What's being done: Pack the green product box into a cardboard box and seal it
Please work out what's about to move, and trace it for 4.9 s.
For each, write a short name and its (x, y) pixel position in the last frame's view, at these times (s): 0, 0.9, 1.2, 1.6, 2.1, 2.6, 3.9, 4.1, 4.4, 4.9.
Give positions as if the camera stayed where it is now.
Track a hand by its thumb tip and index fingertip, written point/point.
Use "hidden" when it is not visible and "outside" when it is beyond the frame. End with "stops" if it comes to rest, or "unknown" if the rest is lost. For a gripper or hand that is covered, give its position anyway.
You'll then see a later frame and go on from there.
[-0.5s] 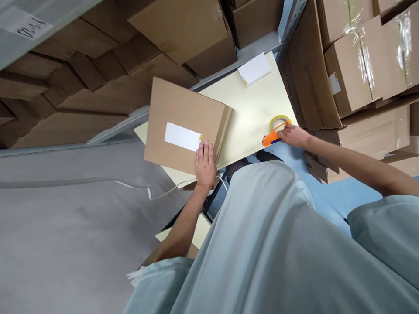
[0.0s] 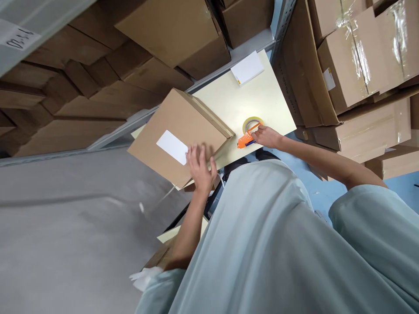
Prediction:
brown cardboard box with white label: (180, 140) (185, 138) (190, 138) (190, 137) (185, 139) (178, 149) (182, 153) (183, 152) (186, 150) (182, 153)
orange and blue tape dispenser: (250, 133) (260, 141) (261, 135) (256, 134) (250, 149) (266, 124) (245, 123) (236, 128) (245, 112) (73, 14)
left hand: (211, 158)/(203, 145) (232, 156)/(223, 140) (231, 170)/(229, 153) (232, 120)/(225, 107) (232, 136)/(236, 130) (226, 168)/(227, 163) (209, 150)/(197, 137) (208, 150)/(197, 137) (208, 151)/(199, 137) (121, 84)/(84, 49)
right hand: (258, 137)/(253, 134) (264, 151)/(262, 142) (266, 143)/(265, 137) (260, 143)/(260, 137) (256, 155)/(253, 151) (269, 135)/(270, 128) (246, 133)/(247, 128) (236, 138)/(237, 134) (239, 123)/(244, 117) (118, 59)/(117, 30)

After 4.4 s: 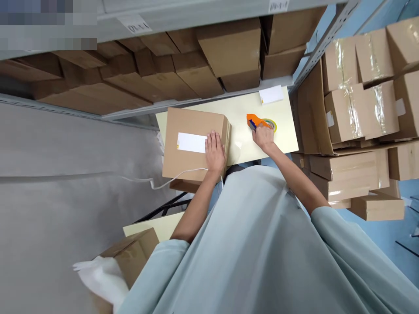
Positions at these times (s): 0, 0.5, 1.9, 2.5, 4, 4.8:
orange and blue tape dispenser: (261, 125) (193, 33) hidden hidden hidden hidden
left hand: (221, 146)/(217, 133) (200, 74)/(191, 51) (236, 153)/(231, 148) (233, 149)/(232, 150) (236, 147)/(237, 147) (235, 148)/(237, 149)
right hand: (254, 131)/(259, 129) (205, 62)/(210, 49) (252, 139)/(249, 138) (249, 143)/(247, 142) (242, 137)/(240, 137) (237, 137)/(238, 136)

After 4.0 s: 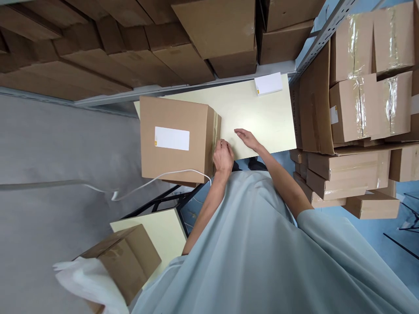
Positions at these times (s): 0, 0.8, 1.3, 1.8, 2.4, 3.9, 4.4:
brown cardboard box with white label: (179, 140) (179, 140) (179, 140) (172, 129) (178, 144) (195, 143) (204, 137)
small strip of clear tape: hidden (229, 141) (217, 127) (217, 90) (238, 111) hidden hidden
left hand: (227, 145)/(229, 144) (226, 147)/(229, 147) (211, 126)/(211, 130) (183, 78)/(160, 63) (198, 107)/(181, 89) (208, 105)/(199, 90) (155, 136)/(160, 139)
right hand: (235, 133)/(233, 133) (229, 133)/(231, 132) (222, 123)/(220, 127) (223, 94)/(219, 97) (235, 108)/(234, 111) (216, 114)/(210, 117) (215, 129)/(210, 132)

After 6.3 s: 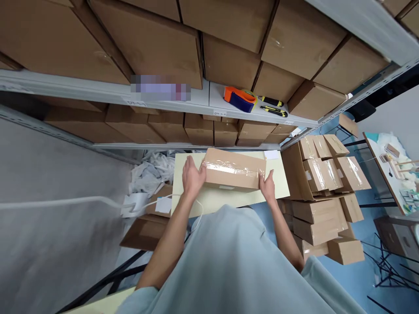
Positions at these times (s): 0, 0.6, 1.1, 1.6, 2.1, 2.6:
brown cardboard box with white label: (234, 169) (233, 175) (234, 180) (239, 177) (243, 173) (269, 180)
left hand: (205, 165)/(202, 158) (204, 193)/(199, 181) (213, 180)/(204, 178) (210, 169)/(210, 171) (218, 186)/(213, 179) unknown
right hand: (259, 173)/(264, 169) (262, 186)/(260, 185) (258, 182)/(259, 177) (273, 169)/(269, 171) (274, 181)/(273, 178) (297, 199)/(293, 199)

